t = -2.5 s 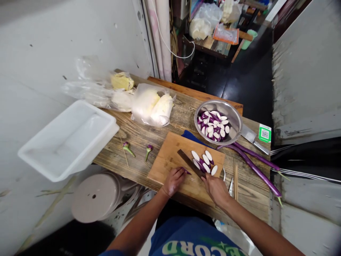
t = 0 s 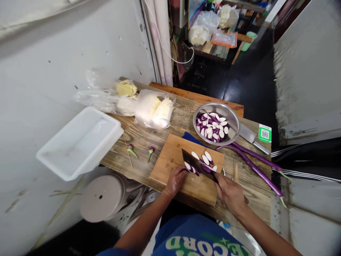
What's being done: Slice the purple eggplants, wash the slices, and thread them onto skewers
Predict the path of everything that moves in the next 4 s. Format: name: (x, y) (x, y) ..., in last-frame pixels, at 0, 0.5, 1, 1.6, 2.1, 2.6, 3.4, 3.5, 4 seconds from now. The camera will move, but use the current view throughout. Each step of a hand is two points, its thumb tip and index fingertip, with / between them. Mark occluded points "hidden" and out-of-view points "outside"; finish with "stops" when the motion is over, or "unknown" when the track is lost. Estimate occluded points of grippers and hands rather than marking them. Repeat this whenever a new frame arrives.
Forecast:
dark cleaver with wooden handle: (200, 166) (208, 179) (205, 187) (228, 173) (208, 181) (221, 172) (242, 134) (250, 134) (328, 214)
bunch of eggplant slices: (202, 163) (202, 163) (202, 162) (202, 164) (199, 163) (212, 148) (220, 123) (212, 126) (214, 126)
left hand: (185, 174)/(189, 171) (183, 175)/(186, 168) (200, 176)/(207, 171) (204, 173)/(197, 158) (208, 170)/(202, 158) (222, 155)/(217, 142) (226, 117)/(225, 110) (219, 118)/(218, 113) (247, 162)/(251, 162)
right hand: (217, 182)/(214, 176) (224, 190)/(220, 181) (221, 191)/(215, 187) (232, 183)/(232, 188) (208, 182)/(208, 184) (223, 171)/(222, 175) (247, 144)/(248, 145) (258, 150)/(259, 153) (329, 234)/(321, 239)

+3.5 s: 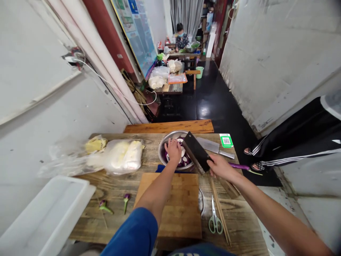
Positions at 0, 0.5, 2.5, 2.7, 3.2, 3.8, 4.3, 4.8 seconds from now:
dark cleaver with wooden handle: (197, 152) (279, 199) (211, 200) (209, 198) (202, 200) (202, 200) (202, 199) (200, 197)
long curved purple eggplant: (229, 177) (228, 177) hidden (142, 202) (147, 199) (148, 202) (146, 206) (147, 202)
left hand: (178, 144)/(178, 139) (217, 173)/(221, 171) unknown
right hand: (207, 163)/(208, 166) (284, 220)/(285, 227) (222, 218)/(223, 222) (220, 215)/(220, 218) (213, 215)/(213, 217) (215, 214)/(213, 217) (215, 214)/(214, 217) (212, 217)/(212, 215)

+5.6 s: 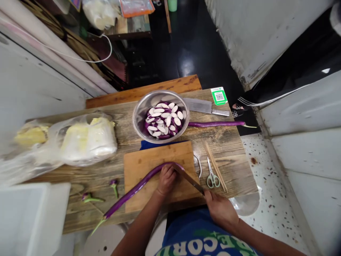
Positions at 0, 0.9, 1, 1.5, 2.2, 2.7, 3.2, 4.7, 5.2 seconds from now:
dark cleaver with wooden handle: (189, 178) (186, 178) (186, 179) (184, 165) (184, 177) (183, 177) (182, 169) hidden (178, 171)
long curved purple eggplant: (142, 183) (143, 183) (143, 182) (141, 183) (139, 184) (138, 185) (137, 187) (137, 188) (134, 190)
left hand: (175, 174)/(179, 174) (176, 175)/(178, 175) (176, 175)/(178, 175) (174, 174)/(180, 171) (168, 174)/(173, 171) (168, 173)/(171, 171) (168, 172)/(172, 169) (169, 175)/(175, 171) (166, 176)/(171, 171)
right hand: (212, 199)/(205, 196) (209, 198)/(204, 197) (209, 198)/(204, 198) (200, 184)/(198, 183) (206, 195)/(201, 196) (206, 196)/(201, 195) (199, 183)/(198, 184) unknown

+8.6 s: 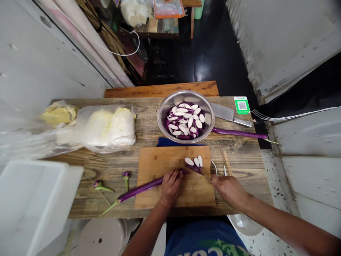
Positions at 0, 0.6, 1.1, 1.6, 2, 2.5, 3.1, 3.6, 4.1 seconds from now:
dark cleaver with wooden handle: (196, 173) (196, 179) (193, 177) (193, 178) (193, 178) (183, 170) (195, 180) (194, 182) (186, 177)
left hand: (180, 179)/(184, 174) (180, 180)/(184, 180) (181, 181)/(185, 178) (178, 182)/(183, 177) (179, 182)/(183, 180) (175, 183)/(179, 176) (178, 182)/(182, 179) stops
right hand: (218, 184)/(215, 184) (228, 193)/(220, 193) (221, 186)/(215, 186) unknown

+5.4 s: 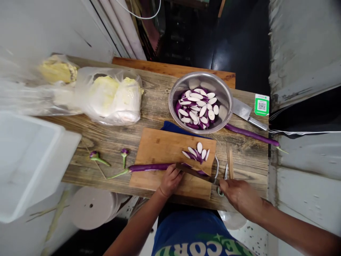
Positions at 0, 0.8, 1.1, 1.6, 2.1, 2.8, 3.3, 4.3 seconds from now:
dark cleaver with wooden handle: (197, 173) (191, 163) (192, 171) (190, 176) (183, 164) (193, 166) (193, 175) (191, 164)
left hand: (181, 175)/(185, 173) (176, 179)/(183, 171) (175, 180)/(181, 173) (175, 179)/(180, 177) (174, 178)/(180, 171) (181, 177)/(186, 171) (179, 179)/(184, 177) (172, 179)/(178, 172)
right hand: (229, 189)/(223, 191) (208, 173)/(212, 175) (216, 183)/(215, 184) (222, 191)/(214, 192) (201, 176)/(204, 178) (212, 179)/(216, 181) (227, 193)/(217, 191) (209, 178)/(212, 180)

